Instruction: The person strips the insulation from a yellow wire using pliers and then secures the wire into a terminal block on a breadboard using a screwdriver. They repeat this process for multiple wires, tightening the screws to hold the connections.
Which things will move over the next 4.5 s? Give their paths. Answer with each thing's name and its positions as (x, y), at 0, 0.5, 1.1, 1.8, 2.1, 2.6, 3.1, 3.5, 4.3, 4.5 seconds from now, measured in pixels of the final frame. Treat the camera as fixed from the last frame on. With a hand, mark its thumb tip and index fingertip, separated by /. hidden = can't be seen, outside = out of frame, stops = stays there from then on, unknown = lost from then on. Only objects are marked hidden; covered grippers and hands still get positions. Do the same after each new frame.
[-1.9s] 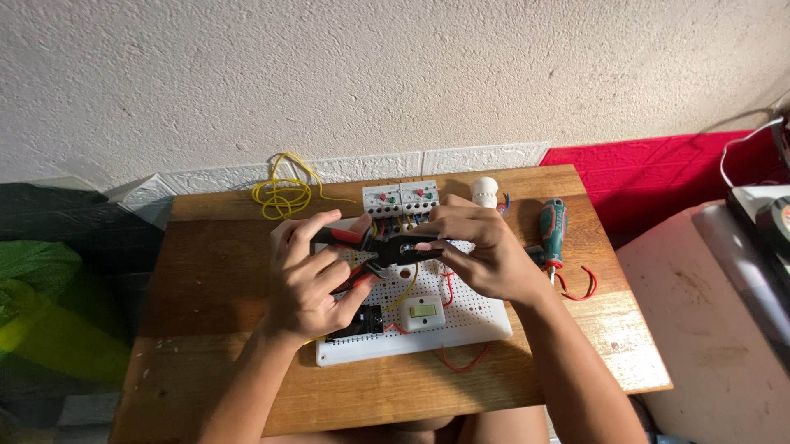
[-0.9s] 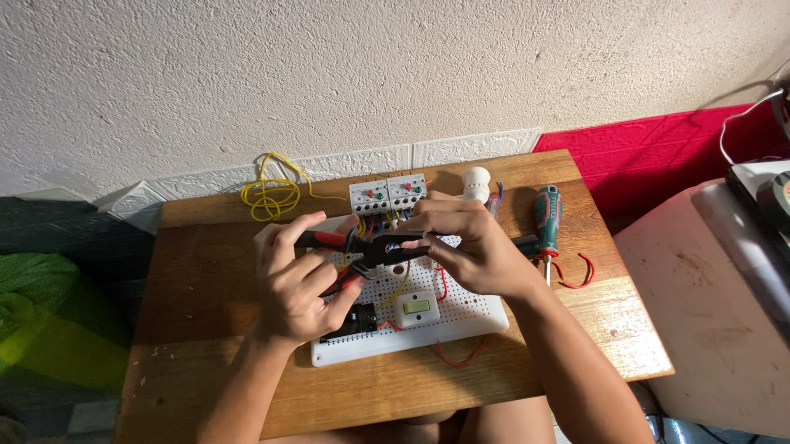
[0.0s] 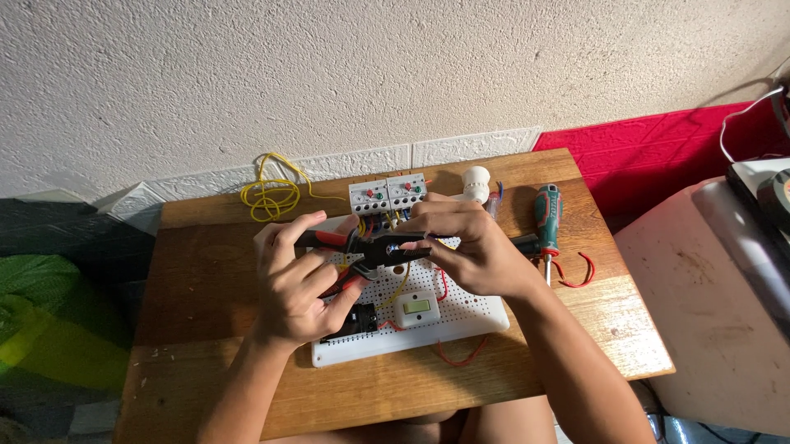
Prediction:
red and black pliers: (363, 252) (362, 252) (358, 249) (346, 239) (347, 238) (324, 231) (274, 207) (266, 220) (258, 240) (258, 240)
short blue wire: hidden hidden hidden hidden hidden (377, 221) (401, 209) (408, 207) (366, 246) (355, 267)
left hand: (364, 273)/(332, 288) (362, 271)/(332, 289) (364, 271)/(337, 284) (362, 262)/(331, 277) (364, 263)/(335, 276) (343, 256)/(320, 272) (293, 240)/(262, 267) (279, 248)/(250, 267) (292, 238)/(293, 242) (346, 271)/(357, 280)
right hand: (403, 244)/(388, 248) (404, 241)/(391, 246) (402, 236)/(394, 245) (403, 233)/(395, 250) (405, 233)/(403, 256) (399, 215)/(379, 221) (409, 208)/(382, 209) (398, 210)/(396, 206) (368, 253)/(372, 245) (349, 273)/(351, 266)

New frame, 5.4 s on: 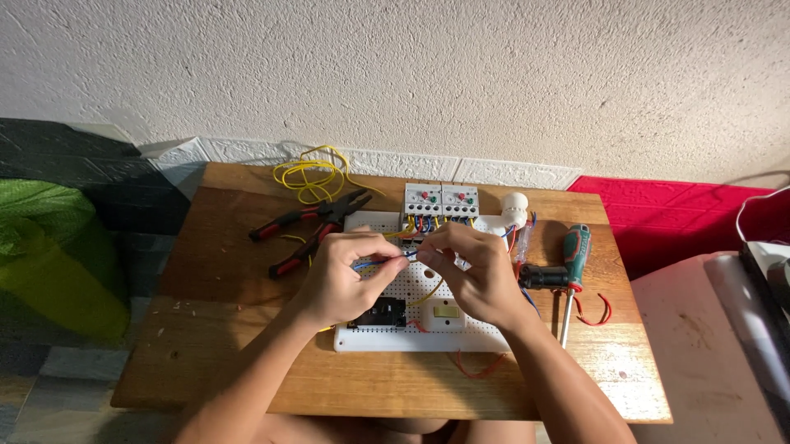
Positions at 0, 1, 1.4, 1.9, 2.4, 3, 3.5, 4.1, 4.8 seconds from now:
green-handled screwdriver: (574, 275) (574, 275) (574, 275) (574, 275) (574, 275) (574, 275) (574, 275) (574, 275) (612, 252)
short blue wire: (377, 261) (385, 256) (405, 258) (374, 261) (378, 273) (380, 259) (418, 251) (415, 227) (413, 247)
left hand: (400, 256)/(404, 269) (397, 252)/(400, 262) (400, 253)/(404, 264) (401, 253)/(397, 267) (400, 254)/(404, 267) (400, 252)/(399, 262) (408, 246)/(411, 254) (441, 210)/(435, 218) (419, 237)/(410, 243)
right hand: (422, 250)/(416, 257) (423, 248)/(414, 252) (423, 261)/(419, 261) (421, 248)/(412, 252) (427, 263)/(420, 264) (424, 247)/(414, 248) (426, 253)/(425, 254) (614, 183)/(599, 209) (611, 194)/(606, 194)

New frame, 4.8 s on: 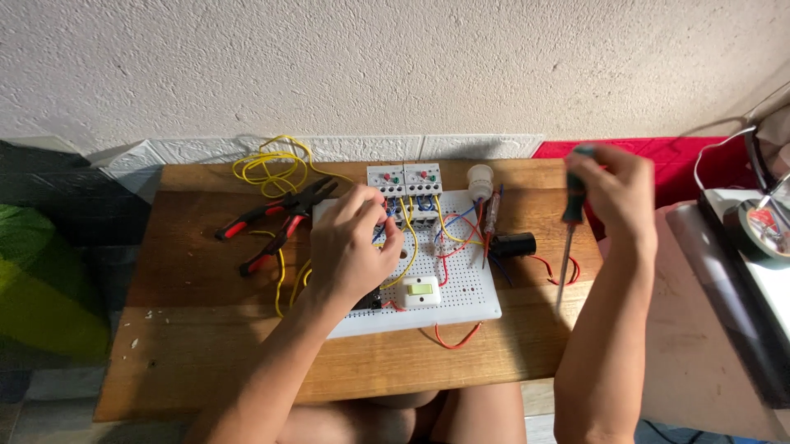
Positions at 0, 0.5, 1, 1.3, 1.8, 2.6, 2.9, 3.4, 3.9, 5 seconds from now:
green-handled screwdriver: (573, 215) (485, 90) (416, 70) (432, 79) (417, 89) (408, 87) (421, 91) (416, 91) (417, 96) (417, 89)
right hand: (571, 159)/(567, 159) outside outside (456, 2)/(474, 12) (403, 37)/(440, 21) (416, 45)/(430, 10) (395, 42)/(435, 33) (414, 42)/(422, 20) (381, 61)/(433, 15) (370, 58)/(418, 2)

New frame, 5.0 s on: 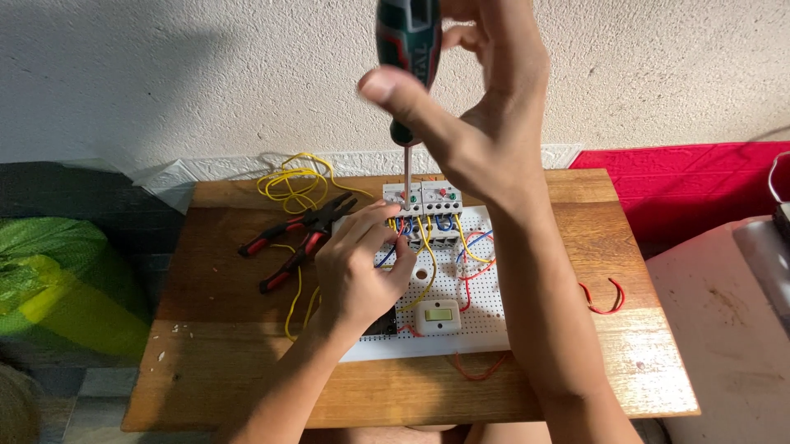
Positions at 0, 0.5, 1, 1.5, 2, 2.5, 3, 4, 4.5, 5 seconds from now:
green-handled screwdriver: (407, 109) (404, 109) (398, 107) (401, 115) (409, 101) (456, 111) (398, 167) (437, 117) (458, 101) (437, 110)
short blue wire: (386, 257) (386, 256) (386, 256) (387, 257) (387, 257) (372, 206) (372, 211) (381, 211) (391, 223) (380, 233)
left hand: (395, 238)/(395, 245) (393, 239)/(394, 245) (395, 237)/(395, 244) (393, 238)/(395, 245) (394, 239)/(394, 246) (369, 213)/(375, 213) (371, 217)/(377, 223) (379, 219)/(380, 226) (393, 225)/(394, 223) (389, 228)/(386, 234)
right hand: (364, 75)/(415, 9) (410, 64)/outside (405, 81)/outside (403, 85)/outside (398, 55)/outside (387, 154)/(413, 71) (377, 194)/(359, 154) (390, 156)/(385, 95) (465, 34)/outside (440, 61)/(464, 6)

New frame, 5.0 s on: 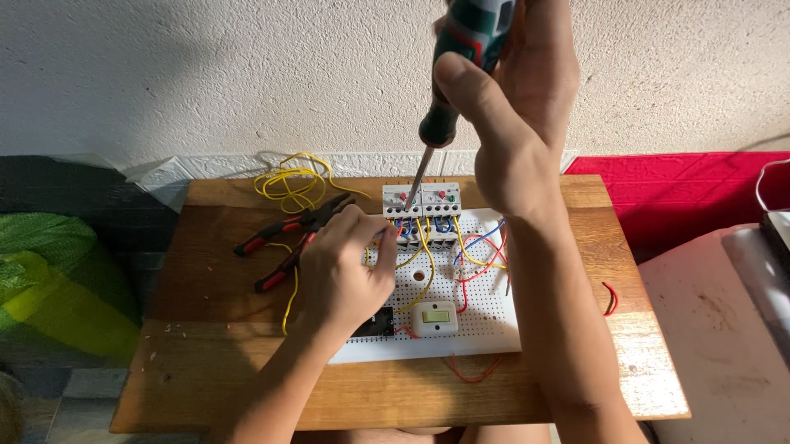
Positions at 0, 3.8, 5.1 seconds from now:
green-handled screwdriver: (444, 111) (430, 122) (439, 120)
short blue wire: (380, 233) (392, 251) (387, 241)
left hand: (389, 229)/(386, 234) (400, 234)/(399, 246) (408, 229)/(399, 243)
right hand: (449, 63)/(473, 11) (443, 44)/(483, 56) (456, 60)/(463, 28)

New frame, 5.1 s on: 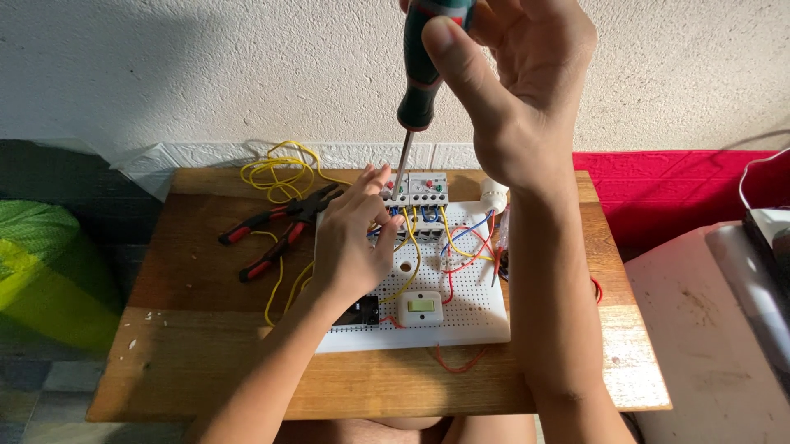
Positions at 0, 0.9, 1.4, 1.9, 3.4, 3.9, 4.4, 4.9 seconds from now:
green-handled screwdriver: (420, 94) (422, 101) (415, 104) (417, 112) (408, 102) (414, 102) (417, 99) (389, 108)
right hand: (436, 30)/outside (391, 24)/outside (417, 13)/(451, 5) (453, 25)/(480, 49) (426, 27)/(460, 23) (380, 21)/(456, 34) (408, 14)/(455, 15) (411, 23)/(426, 37)

